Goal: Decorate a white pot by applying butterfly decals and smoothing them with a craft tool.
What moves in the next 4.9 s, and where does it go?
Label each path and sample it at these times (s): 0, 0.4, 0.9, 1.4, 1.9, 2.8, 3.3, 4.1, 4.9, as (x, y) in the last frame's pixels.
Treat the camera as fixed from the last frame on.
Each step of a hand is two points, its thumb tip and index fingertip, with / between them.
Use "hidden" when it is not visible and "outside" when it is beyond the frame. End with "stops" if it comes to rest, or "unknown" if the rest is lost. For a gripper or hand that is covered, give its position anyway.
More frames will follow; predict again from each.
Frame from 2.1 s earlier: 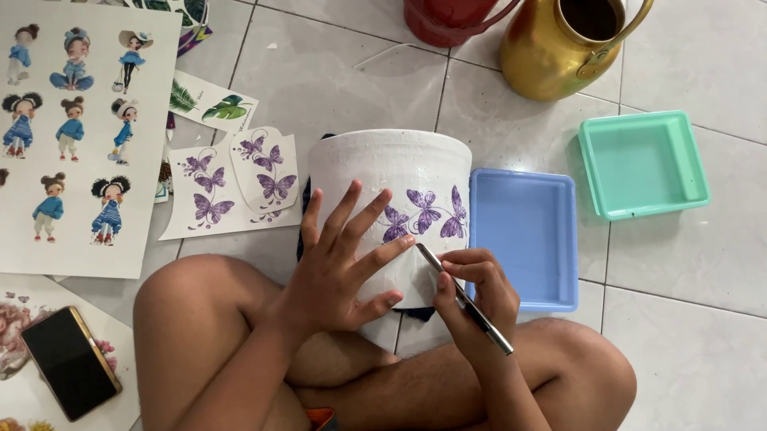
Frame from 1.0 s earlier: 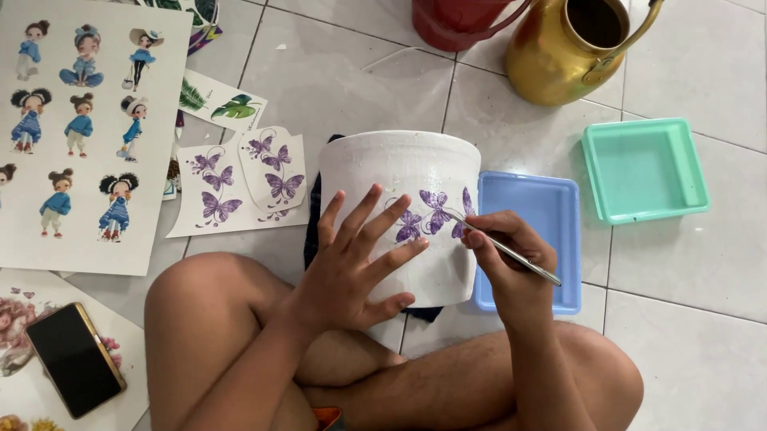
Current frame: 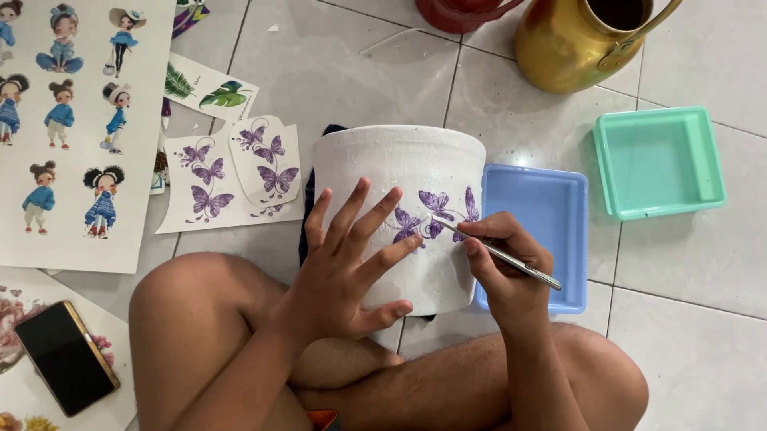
white pot with purple butterfly decals: (399, 219) (399, 219) (404, 221) (400, 220) (400, 221) (400, 219) (412, 203) (409, 202) (411, 196)
silver and black craft knife: (497, 253) (497, 255) (497, 200) (494, 209) (496, 212) (499, 205) (502, 267) (468, 268) (464, 271)
left hand: (413, 307)/(420, 240) (402, 306)/(411, 232) (411, 294)/(414, 236) (407, 294)/(413, 236) (404, 296)/(411, 238) (404, 292)/(411, 234) (424, 266)/(426, 217) (428, 260)/(431, 211) (427, 259)/(434, 206)
right hand: (468, 239)/(463, 231) (464, 240)/(462, 236) (461, 208)/(464, 210) (460, 215)/(466, 217) (462, 218)/(469, 219) (467, 210)/(475, 212) (473, 249)/(488, 243) (453, 249)/(462, 242) (449, 257)/(452, 243)

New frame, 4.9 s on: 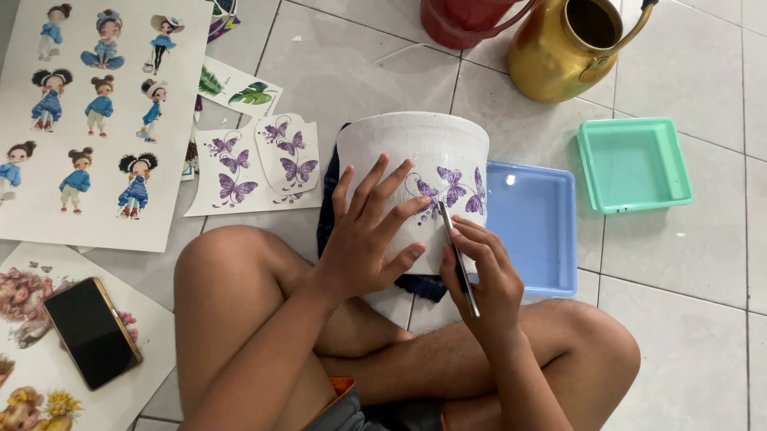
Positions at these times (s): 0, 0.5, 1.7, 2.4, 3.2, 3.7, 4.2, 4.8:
silver and black craft knife: (459, 259) (482, 247) (516, 227) (502, 235) (502, 238) (506, 230) (506, 224) (507, 223)
right hand: (445, 247)/(448, 233) (462, 241)/(463, 226) (496, 221)/(492, 210) (496, 226)/(496, 232) (492, 226)/(499, 237) (494, 218)/(502, 230) (495, 214)/(501, 224) (497, 210)/(502, 223)

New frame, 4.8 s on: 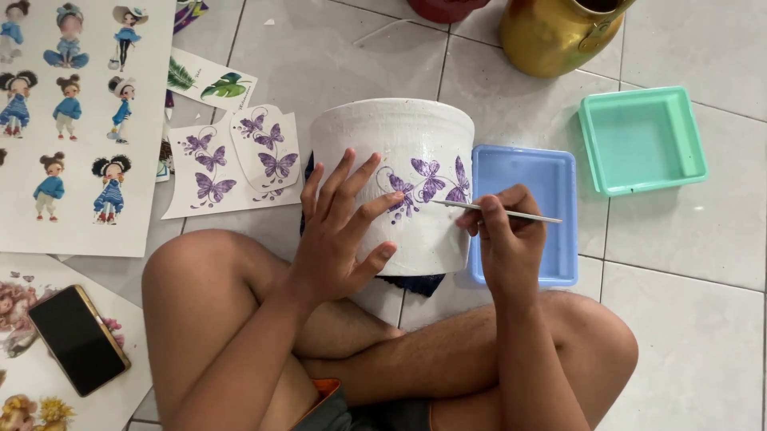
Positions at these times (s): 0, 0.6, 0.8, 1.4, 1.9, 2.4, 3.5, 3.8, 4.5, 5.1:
silver and black craft knife: (497, 211) (473, 243) (471, 244) (473, 242) (473, 241) (481, 229) (492, 198) stops
left hand: (395, 244)/(400, 198) (397, 246)/(403, 197) (396, 245)/(403, 197) (396, 244)/(404, 196) (397, 245)/(404, 196) (397, 245)/(404, 196) (409, 269)/(411, 219) (408, 268)/(410, 220) (412, 264)/(412, 214) (410, 260)/(413, 213)
right hand: (487, 197)/(492, 211) (454, 229)/(460, 226) (451, 231)/(458, 230) (455, 227)/(462, 230) (455, 227)/(464, 230) (462, 218)/(466, 212) (468, 193)/(480, 204) (466, 195)/(478, 205) (471, 199)/(486, 214) (473, 193)/(487, 209)

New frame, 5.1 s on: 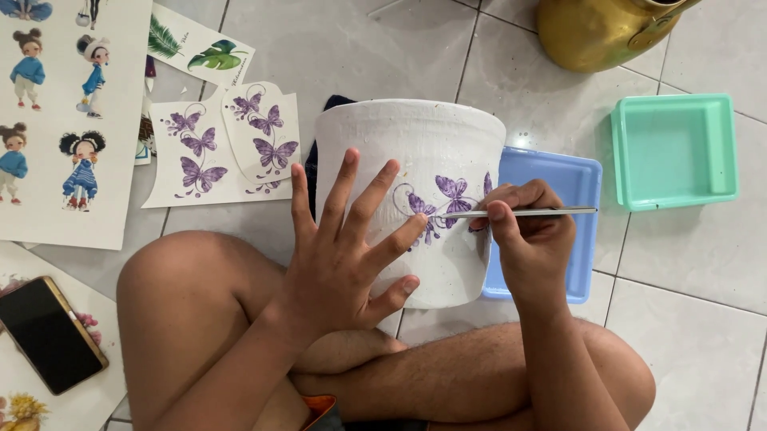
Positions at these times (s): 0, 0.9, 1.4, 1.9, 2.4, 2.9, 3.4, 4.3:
white pot with purple butterfly decals: (407, 202) (407, 200) (407, 200) (407, 200) (406, 200) (406, 199) (407, 197) (412, 186)
silver and black craft knife: (515, 213) (513, 213) (516, 211) (515, 212) (517, 213) (518, 215) (519, 211) (476, 264)
left hand: (419, 278)/(424, 220) (417, 294)/(423, 223) (417, 292)/(423, 225) (418, 292)/(421, 224) (418, 295)/(430, 219) (413, 287)/(425, 219) (415, 282)/(430, 217) (431, 263)/(440, 194)
right hand: (494, 201)/(507, 218) (490, 201)/(500, 218) (494, 199)/(505, 216) (492, 198)/(507, 220) (495, 200)/(510, 220) (493, 200)/(508, 220) (501, 197)/(515, 217) (463, 252)/(468, 241)

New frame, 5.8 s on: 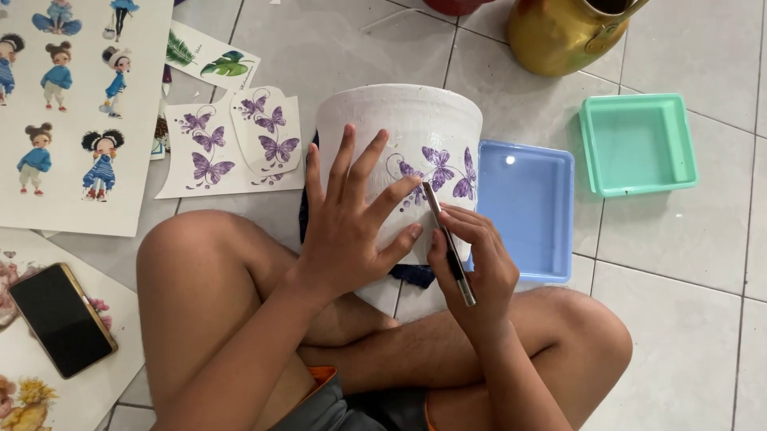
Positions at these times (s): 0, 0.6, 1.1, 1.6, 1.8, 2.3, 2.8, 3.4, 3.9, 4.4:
white pot with purple butterfly decals: (398, 175) (397, 172) (398, 173) (396, 170) (394, 169) (392, 184) (396, 201) (398, 195) (397, 191) (397, 184)
silver and black craft knife: (449, 243) (453, 250) (462, 256) (467, 256) (488, 244) (500, 239) (508, 241) (502, 239) (497, 239) (495, 227)
left hand: (421, 222)/(418, 182) (419, 220)/(416, 182) (418, 223)/(416, 181) (418, 230)/(418, 179) (425, 234)/(437, 195) (427, 260)/(430, 208) (434, 301)/(429, 233) (436, 299)/(430, 226) (435, 290)/(429, 223) (433, 282)/(424, 210)
right hand: (436, 230)/(440, 221) (440, 236)/(445, 232) (448, 240)/(457, 238) (455, 241)/(461, 235) (479, 225)/(484, 218) (481, 223)/(482, 213) (493, 225)/(492, 240) (486, 223)/(486, 239) (486, 224)/(482, 236) (479, 210)/(481, 227)

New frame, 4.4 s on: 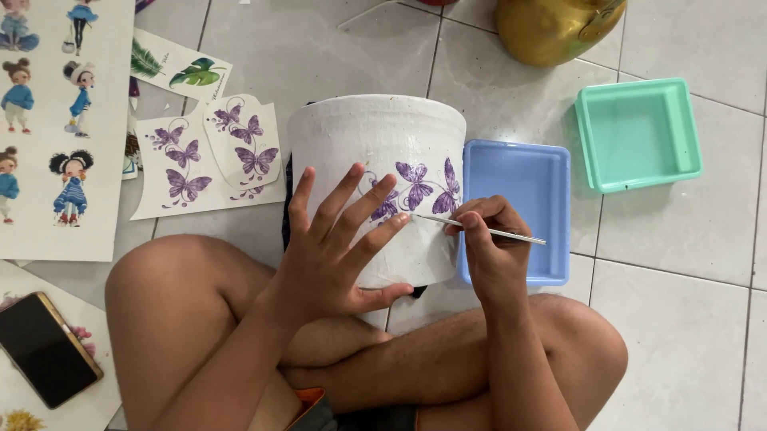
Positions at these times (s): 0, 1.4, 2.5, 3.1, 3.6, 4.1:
white pot with purple butterfly decals: (376, 192) (376, 166) (395, 234) stops
silver and black craft knife: (482, 229) (510, 191) (488, 223) (490, 220) (543, 201) (557, 223)
left hand: (418, 290)/(406, 217) (417, 236)/(413, 215) outside outside (469, 110)/(398, 150) (476, 113)/(479, 61)
right hand: (465, 212)/(468, 229) (507, 175)/(499, 187) (490, 205)/(474, 217) (499, 201)/(475, 206) (550, 191)/(533, 171) (556, 207)/(533, 188)

